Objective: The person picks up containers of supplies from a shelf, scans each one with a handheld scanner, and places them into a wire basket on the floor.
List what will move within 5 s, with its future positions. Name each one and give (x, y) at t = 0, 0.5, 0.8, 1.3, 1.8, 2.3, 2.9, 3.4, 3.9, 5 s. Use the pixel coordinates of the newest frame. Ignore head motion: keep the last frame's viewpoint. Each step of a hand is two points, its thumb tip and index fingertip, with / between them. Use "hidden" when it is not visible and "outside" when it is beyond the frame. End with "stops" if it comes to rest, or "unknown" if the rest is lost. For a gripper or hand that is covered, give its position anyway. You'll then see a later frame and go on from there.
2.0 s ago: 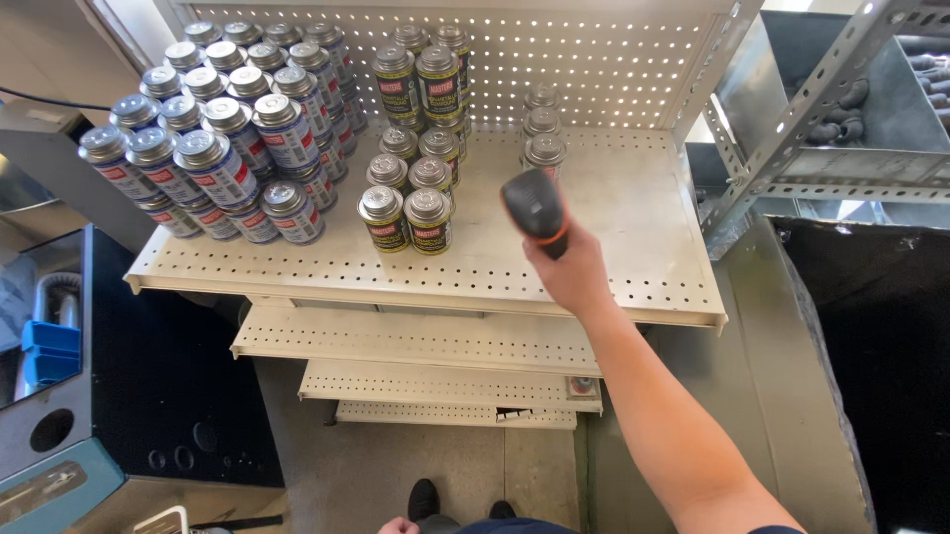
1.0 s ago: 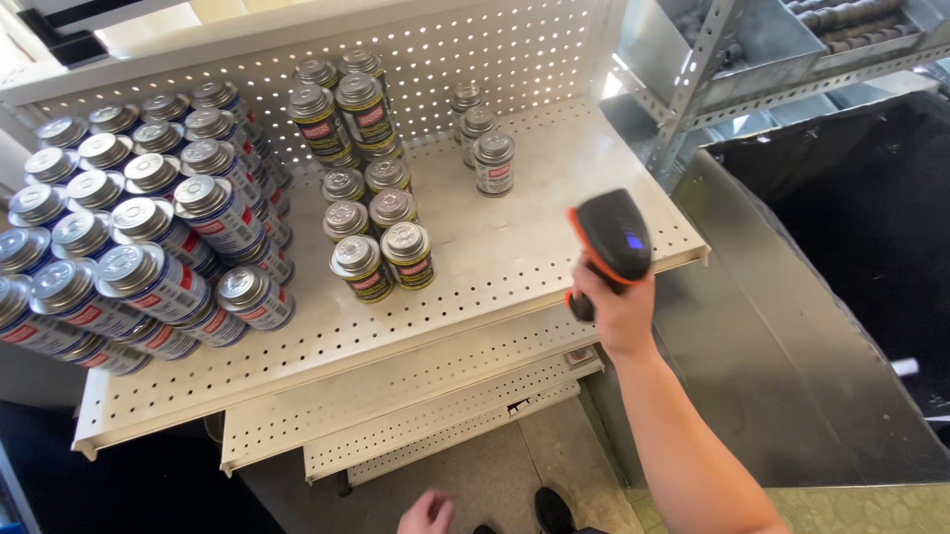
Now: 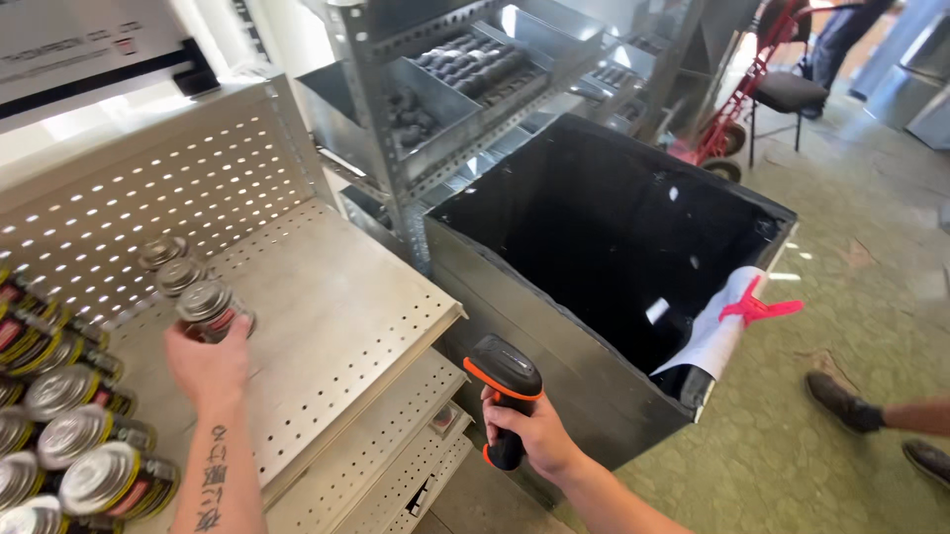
black and orange barcode scanner: (505, 381) (518, 378) (510, 373) (418, 331) (347, 382) (365, 384) (343, 426) outside outside outside
small grey-labelled can: (217, 313) (221, 311) (224, 328) (202, 381) (213, 373) (224, 366) (179, 491) outside outside outside
left hand: (250, 316)/(204, 319) (249, 310)/(202, 320) (251, 316)/(205, 329) (150, 370)/(196, 350) (162, 354)/(214, 339) (180, 346)/(222, 334) (164, 485)/(171, 456) outside outside outside
right hand: (488, 411)/(487, 400) (500, 407)/(498, 398) (489, 408)/(489, 396) (415, 364)/(420, 361) (372, 410)/(388, 385) (398, 405)/(401, 386) (354, 486)/(345, 453) outside outside outside

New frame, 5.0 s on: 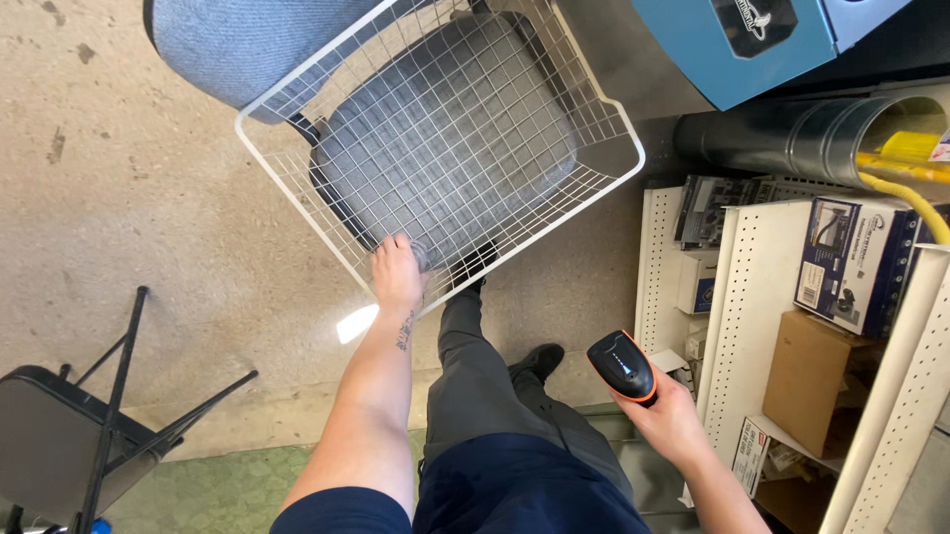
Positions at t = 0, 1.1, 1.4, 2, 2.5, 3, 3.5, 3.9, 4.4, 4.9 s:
black and orange barcode scanner: (622, 366) (750, 483) outside outside outside outside outside outside outside outside
left hand: (428, 279)/(405, 247) (666, 305)/(685, 288) outside outside outside outside outside outside outside outside
right hand: (614, 393)/(622, 350) (723, 502)/(750, 479) outside outside outside outside outside outside outside outside

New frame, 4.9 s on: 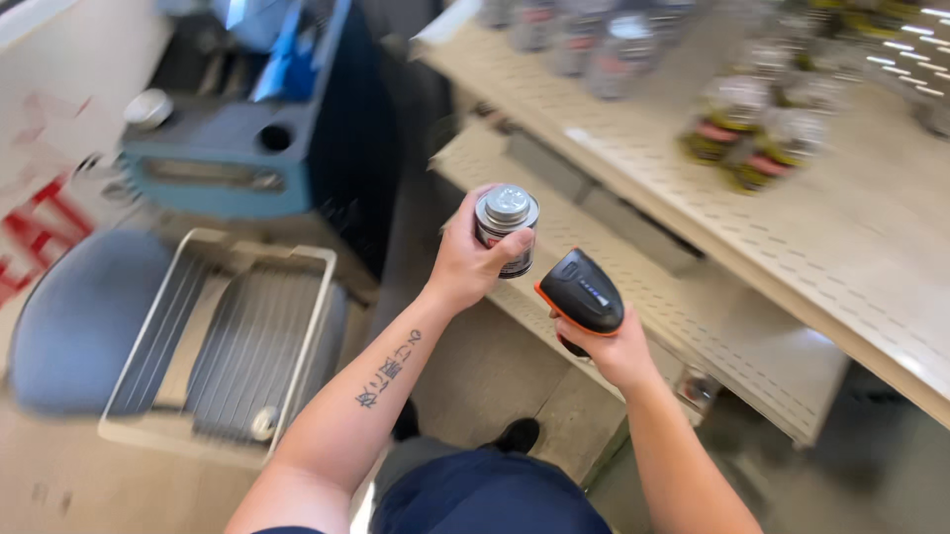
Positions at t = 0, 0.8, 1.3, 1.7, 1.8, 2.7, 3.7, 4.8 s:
black and orange barcode scanner: (580, 294) (427, 394) (415, 396) (425, 388) (427, 380) (657, 440) outside outside
small grey-labelled can: (506, 227) (214, 403) (233, 414) stops
left hand: (533, 234)/(508, 191) (231, 395)/(200, 400) (239, 420)/(216, 415) (239, 382)/(217, 378) (239, 350)/(234, 339) (895, 233)/(913, 191) outside outside
right hand: (553, 332)/(560, 314) (434, 411)/(435, 399) (416, 413)/(420, 396) (428, 407)/(429, 380) (426, 398)/(428, 376) (632, 450)/(653, 422) (795, 516)/(799, 507) outside

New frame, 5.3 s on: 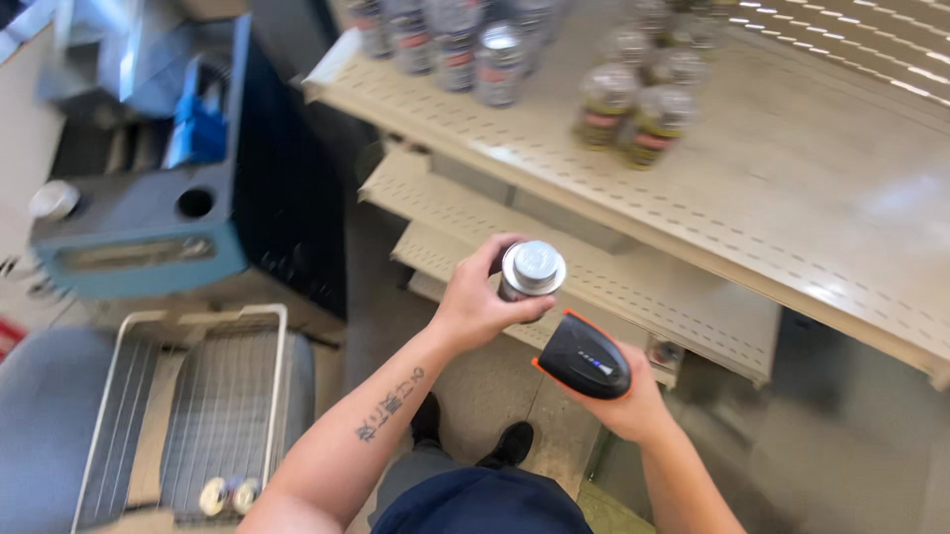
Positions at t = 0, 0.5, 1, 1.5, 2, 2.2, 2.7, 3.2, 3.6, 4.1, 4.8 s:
black and orange barcode scanner: (583, 356) (420, 405) (423, 420) (409, 411) (379, 382) (423, 369) (628, 415) (714, 434) (740, 403) (912, 231) (947, 330)
small grey-labelled can: (530, 273) (203, 415) (151, 505) (189, 495) (173, 502) stops
black and yellow can: outside outside outside outside outside outside outside outside outside outside (796, 124)
left hand: (552, 307)/(530, 238) (245, 411)/(208, 410) (185, 493)/(151, 508) (195, 506)/(194, 486) (256, 398)/(240, 377) (311, 329)/(302, 297) (551, 151)/(543, 112) outside outside outside (825, 104)/(827, 101)
right hand: (558, 393)/(568, 351) (420, 431)/(418, 405) (427, 433)/(428, 413) (415, 426)/(420, 412) (379, 406)/(379, 384) (409, 393)/(421, 351) (599, 426)/(609, 409) (673, 432)/(687, 435) (698, 397)/(714, 403) (882, 284)/(942, 259) outside

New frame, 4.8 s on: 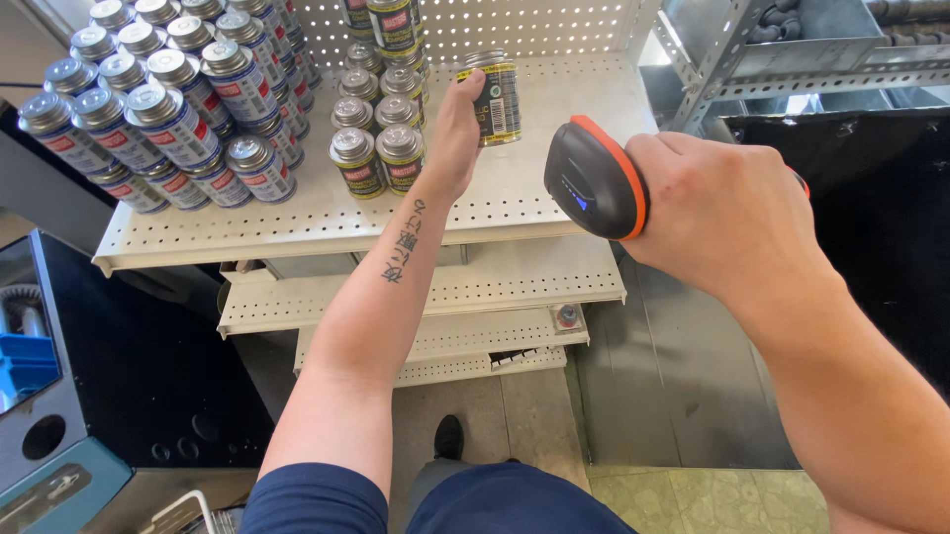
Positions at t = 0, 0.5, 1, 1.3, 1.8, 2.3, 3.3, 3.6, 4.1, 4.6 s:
black and orange barcode scanner: (597, 178) (546, 233) (324, 456) outside (352, 529) (343, 523) (466, 354) (557, 328) (601, 313) (576, 140)
black and yellow can: (491, 99) (414, 187) outside outside outside outside hidden hidden hidden hidden
black and yellow can: (393, 21) (393, 21) (393, 21) (393, 21) (393, 21) (393, 21) (393, 21) (393, 21) (381, 14) (409, 3)
left hand: (474, 79)/(489, 77) (409, 182)/(418, 161) (243, 522)/(204, 505) outside outside outside (177, 222)/(169, 206) (360, 39)/(325, 17) (402, 20)/(368, 3) outside
right hand: (636, 197)/(667, 196) (526, 272)/(536, 228) (333, 494)/(329, 469) outside outside/(350, 527) outside/(330, 514) (438, 382)/(446, 372) (527, 348)/(534, 342) (571, 327)/(574, 316) (572, 177)/(593, 147)

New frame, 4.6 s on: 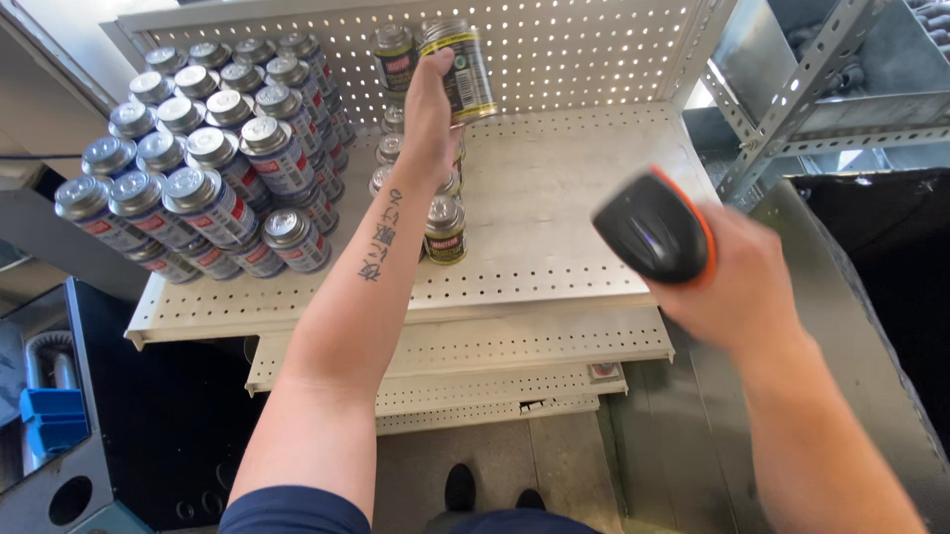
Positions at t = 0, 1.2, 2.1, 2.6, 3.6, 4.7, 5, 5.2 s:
black and orange barcode scanner: (655, 227) (501, 349) outside outside outside outside outside outside
black and yellow can: (462, 73) (362, 298) outside outside outside outside outside outside
left hand: (453, 60)/(462, 58) (378, 310)/(342, 265) outside outside outside outside outside outside
right hand: (650, 267)/(676, 236) (461, 399)/(460, 335) outside outside outside outside outside outside

